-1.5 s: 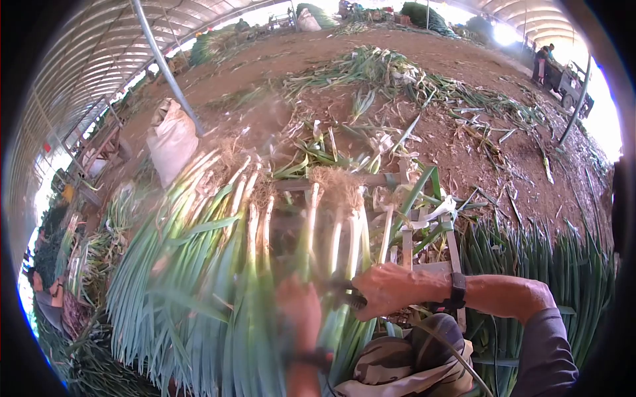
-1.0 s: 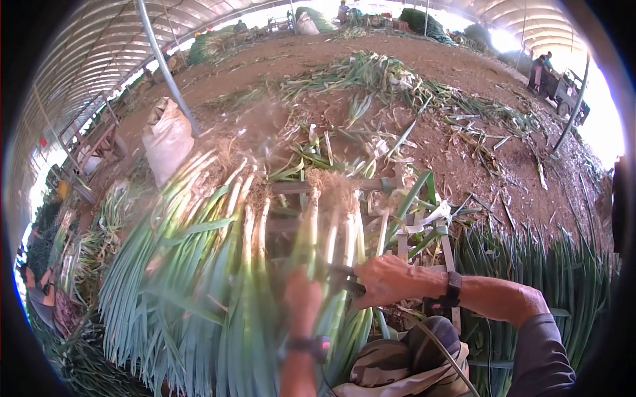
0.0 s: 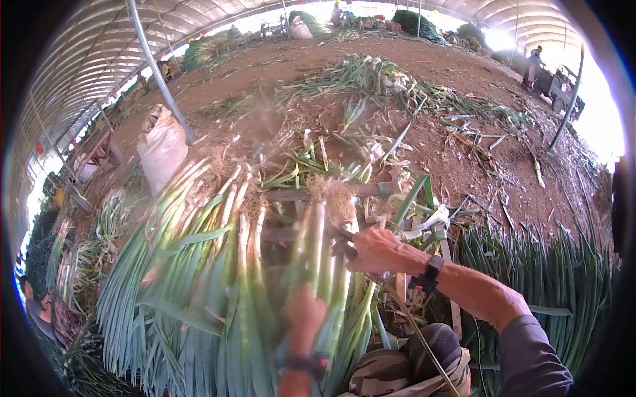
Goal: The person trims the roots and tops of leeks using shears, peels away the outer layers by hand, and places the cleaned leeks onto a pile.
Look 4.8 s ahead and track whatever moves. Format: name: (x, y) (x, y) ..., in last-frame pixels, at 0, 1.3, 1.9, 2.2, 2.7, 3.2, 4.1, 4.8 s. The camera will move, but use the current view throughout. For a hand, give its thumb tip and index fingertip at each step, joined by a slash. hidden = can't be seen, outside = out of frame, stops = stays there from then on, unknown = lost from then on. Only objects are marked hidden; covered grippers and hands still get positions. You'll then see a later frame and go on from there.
black hand tool with hose: (344, 245) (328, 300) (329, 284) (326, 263) (332, 274) (338, 303) (405, 283) (390, 282)
bunch of several leeks: (324, 286) (310, 292) (310, 294) (312, 292) (310, 295) (311, 300) (326, 295) (336, 292)
left hand: (314, 300)/(307, 287) (300, 286)/(287, 280) (301, 296)/(290, 286) (300, 297)/(288, 286) (299, 299)/(283, 283) (297, 311)/(285, 300) (318, 299)/(307, 284) (341, 288)/(331, 268)
right hand: (351, 264)/(363, 256) (345, 321)/(352, 307) (344, 307)/(348, 291) (341, 283)/(349, 276) (342, 296)/(348, 284) (352, 329)/(363, 309) (413, 302)/(408, 270) (394, 291)/(397, 281)

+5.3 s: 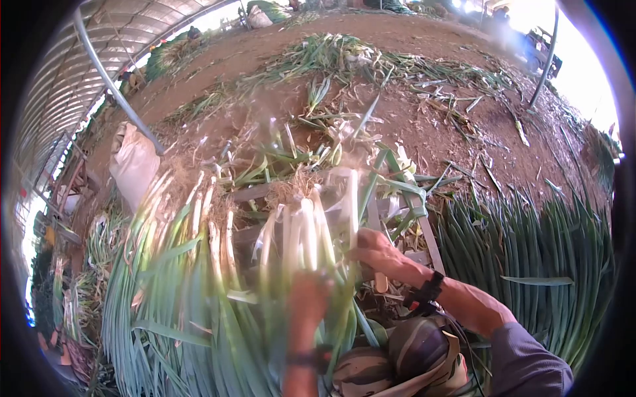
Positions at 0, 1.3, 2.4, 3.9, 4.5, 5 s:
bunch of several leeks: (310, 290) (301, 292) (306, 273) outside outside outside
left hand: (329, 285)/(322, 275) (302, 281)/(303, 271) (305, 276)/(285, 250) outside/(294, 392) outside outside/(277, 388)
right hand: (351, 255)/(354, 251) (344, 263)/(333, 257) (310, 274)/(294, 273) (351, 124)/(345, 123) (333, 133)/(331, 132) (331, 365)/(293, 339)

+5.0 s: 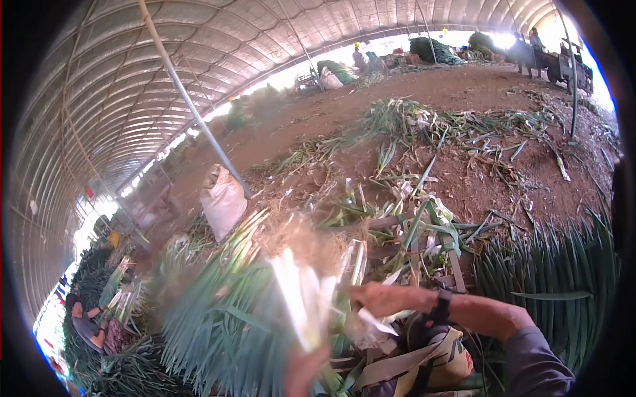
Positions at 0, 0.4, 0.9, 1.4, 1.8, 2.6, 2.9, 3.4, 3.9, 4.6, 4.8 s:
bunch of several leeks: (312, 349) (318, 348) (322, 348) (349, 350) (356, 349) (300, 360) (277, 347) (175, 324) (224, 271) (485, 279) (511, 253)
left hand: (327, 349)/(321, 334) (335, 351)/(326, 331) (335, 348)/(323, 329) (360, 353)/(351, 329) (364, 352)/(358, 347) (310, 353)/(305, 339) (278, 329)/(270, 317) (105, 272)/(105, 266) (249, 169)/(220, 159) (463, 296)/(478, 271) (542, 272)/(566, 243)
right hand: (359, 313)/(341, 295) (363, 214)/(362, 215) (354, 245)/(352, 232) (346, 270)/(351, 268) (369, 196)/(370, 193) (367, 265)/(368, 260) (316, 372)/(312, 360) (375, 340)/(378, 339) (390, 297)/(376, 266) (497, 297)/(499, 284) (572, 277)/(572, 260)

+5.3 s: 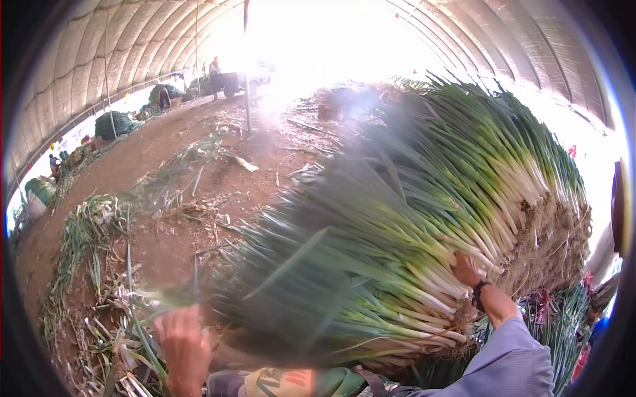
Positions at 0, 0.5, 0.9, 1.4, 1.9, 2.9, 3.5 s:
bunch of several leeks: (432, 253) (399, 249) (368, 261) stops
left hand: (205, 333)/(194, 306) (190, 364)/(178, 346) (173, 396)/(161, 385) outside outside outside outside
right hand: (451, 266)/(453, 255) (417, 284)/(424, 247) (391, 282)/(407, 248) (291, 297)/(275, 281) (188, 380)/(174, 376) (113, 392)/(111, 378) (110, 377)/(109, 375)

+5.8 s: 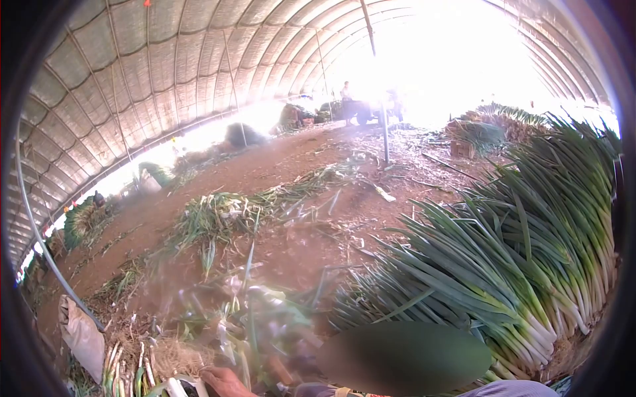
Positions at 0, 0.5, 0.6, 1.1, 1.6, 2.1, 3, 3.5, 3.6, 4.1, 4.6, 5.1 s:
small bunch of leeks: hidden hidden hidden outside outside outside outside outside outside outside (261, 378) (260, 326)

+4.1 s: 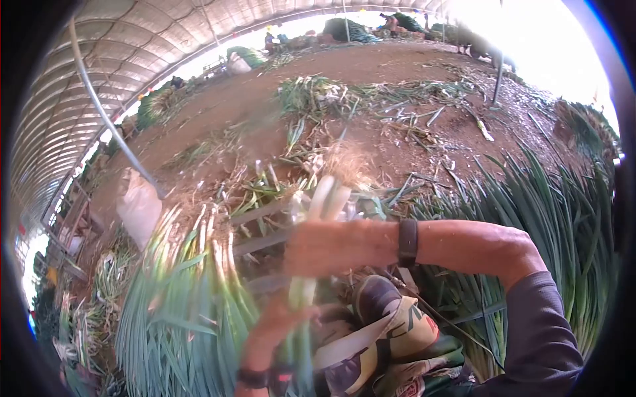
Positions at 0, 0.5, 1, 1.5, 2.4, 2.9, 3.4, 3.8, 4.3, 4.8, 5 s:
small bunch of leeks: (302, 288) (356, 249) (398, 175) (428, 29) (567, 312) (553, 294) hidden hidden hidden hidden hidden
bunch of unpeeled leeks: (234, 298) (234, 298) (234, 298) (234, 298) (234, 298) (234, 298) (234, 298) (232, 296) (232, 295) (281, 289) (279, 291)
left hand: (315, 307)/(313, 302) (327, 289)/(323, 275) (415, 253)/(410, 231) (511, 338)/(509, 334) (313, 262)/(308, 257) (282, 260)/(275, 260) (256, 290)/(242, 277) (250, 304)/(237, 294) (234, 294)/(216, 290) (276, 286)/(267, 284) (247, 272)/(234, 269)
right hand: (309, 272)/(294, 269) (345, 266)/(343, 257) (391, 190)/(386, 174) (378, 90)/(378, 76) (575, 325)/(585, 317) (484, 268)/(483, 249) (364, 277)/(358, 252) (365, 272)/(361, 249) (384, 282)/(386, 250) (384, 276)/(384, 248) (383, 277)/(384, 249)

